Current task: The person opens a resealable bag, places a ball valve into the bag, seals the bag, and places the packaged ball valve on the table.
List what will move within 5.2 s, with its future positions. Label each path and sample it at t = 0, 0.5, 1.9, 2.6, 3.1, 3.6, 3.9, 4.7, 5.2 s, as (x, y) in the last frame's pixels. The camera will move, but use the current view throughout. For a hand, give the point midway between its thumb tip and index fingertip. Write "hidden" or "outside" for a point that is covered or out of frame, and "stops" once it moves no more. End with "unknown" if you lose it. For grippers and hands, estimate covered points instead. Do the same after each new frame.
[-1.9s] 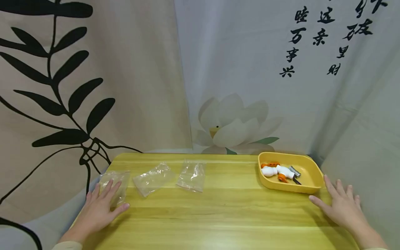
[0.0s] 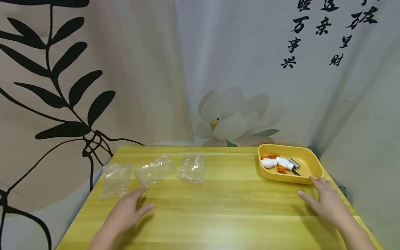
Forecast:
clear resealable plastic bag: (193, 168) (193, 168) (193, 168) (193, 168) (194, 166) (193, 166) (191, 167) (188, 179) (191, 183)
left hand: (146, 195) (155, 197) (184, 189) (189, 179) (190, 179) (188, 179) (188, 180) (181, 175) (178, 176)
right hand: (300, 183) (293, 192) (272, 204) (262, 208) unknown

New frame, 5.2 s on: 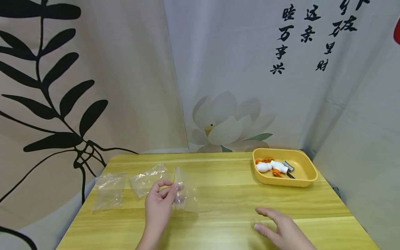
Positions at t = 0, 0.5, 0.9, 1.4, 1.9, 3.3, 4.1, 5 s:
clear resealable plastic bag: (186, 191) (189, 196) (195, 199) (200, 198) (204, 196) (204, 194) (211, 199) (213, 209)
left hand: (172, 185) (175, 188) (186, 192) (196, 198) (200, 201) (201, 202) (208, 210) (201, 220)
right hand: (250, 217) (245, 214) (226, 215) (206, 210) (204, 212) (205, 214) (214, 211) (221, 212)

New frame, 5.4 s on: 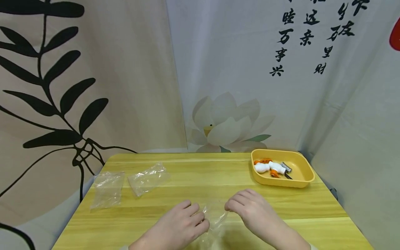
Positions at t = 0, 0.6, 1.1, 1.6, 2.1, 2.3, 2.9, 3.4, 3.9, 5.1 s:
clear resealable plastic bag: (214, 212) (213, 198) (215, 203) (217, 208) (216, 208) (217, 208) (216, 209) (214, 209) (213, 208) (204, 206)
left hand: (201, 222) (209, 208) (207, 215) (206, 222) (204, 215) (204, 215) (201, 220) (202, 217) (203, 218) (199, 217)
right hand: (225, 208) (218, 214) (221, 211) (230, 210) (225, 220) (227, 222) (227, 222) (222, 223) (220, 221) (253, 193)

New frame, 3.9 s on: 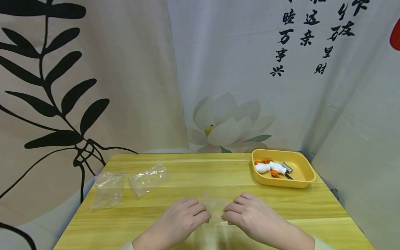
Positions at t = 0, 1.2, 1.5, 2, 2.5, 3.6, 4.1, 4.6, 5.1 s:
clear resealable plastic bag: (214, 208) (205, 206) (204, 206) (204, 208) stops
right hand: (221, 221) (254, 193) (263, 185) (281, 174) (283, 172) (279, 178) (281, 176) stops

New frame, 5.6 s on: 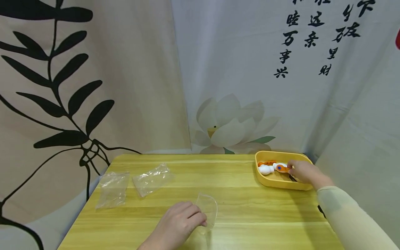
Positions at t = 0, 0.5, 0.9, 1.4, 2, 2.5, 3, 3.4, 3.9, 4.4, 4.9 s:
clear resealable plastic bag: (207, 212) (207, 211) (207, 211) (205, 210) (205, 210) (205, 210) (205, 211) (206, 210) (206, 207) (208, 205) (211, 205)
white ball valve with orange handle: (282, 167) (284, 168) (284, 168) (284, 167) (286, 165) (289, 162) (289, 160) (284, 157) (271, 157) (262, 160) (248, 169)
left hand: (203, 222) (203, 221) (203, 221) (202, 220) (202, 220) (202, 220) (202, 222) (203, 220) (203, 217) (204, 214) (206, 214)
right hand: (286, 171) (288, 170) (288, 172) (286, 169) (289, 167) (293, 165) (294, 163) (292, 163) (283, 163) (274, 168) (262, 178)

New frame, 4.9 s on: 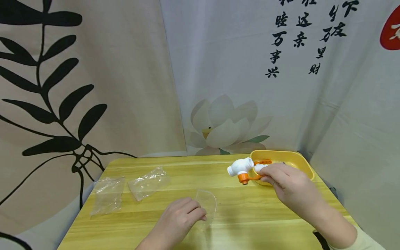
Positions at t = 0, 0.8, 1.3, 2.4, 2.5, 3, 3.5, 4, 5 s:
clear resealable plastic bag: (207, 206) (209, 206) (210, 205) (213, 193) (214, 192) (214, 189) (215, 188) (216, 189) (217, 195)
white ball valve with orange handle: (241, 169) (220, 187) (216, 191) (217, 184) (217, 183) (216, 180) (216, 181) (218, 183) (219, 194)
left hand: (202, 216) (203, 215) (206, 214) (210, 200) (211, 198) (211, 194) (212, 192) (213, 190) (217, 191)
right hand: (255, 178) (234, 193) (230, 195) (224, 188) (224, 187) (222, 185) (220, 187) (220, 185) (218, 190)

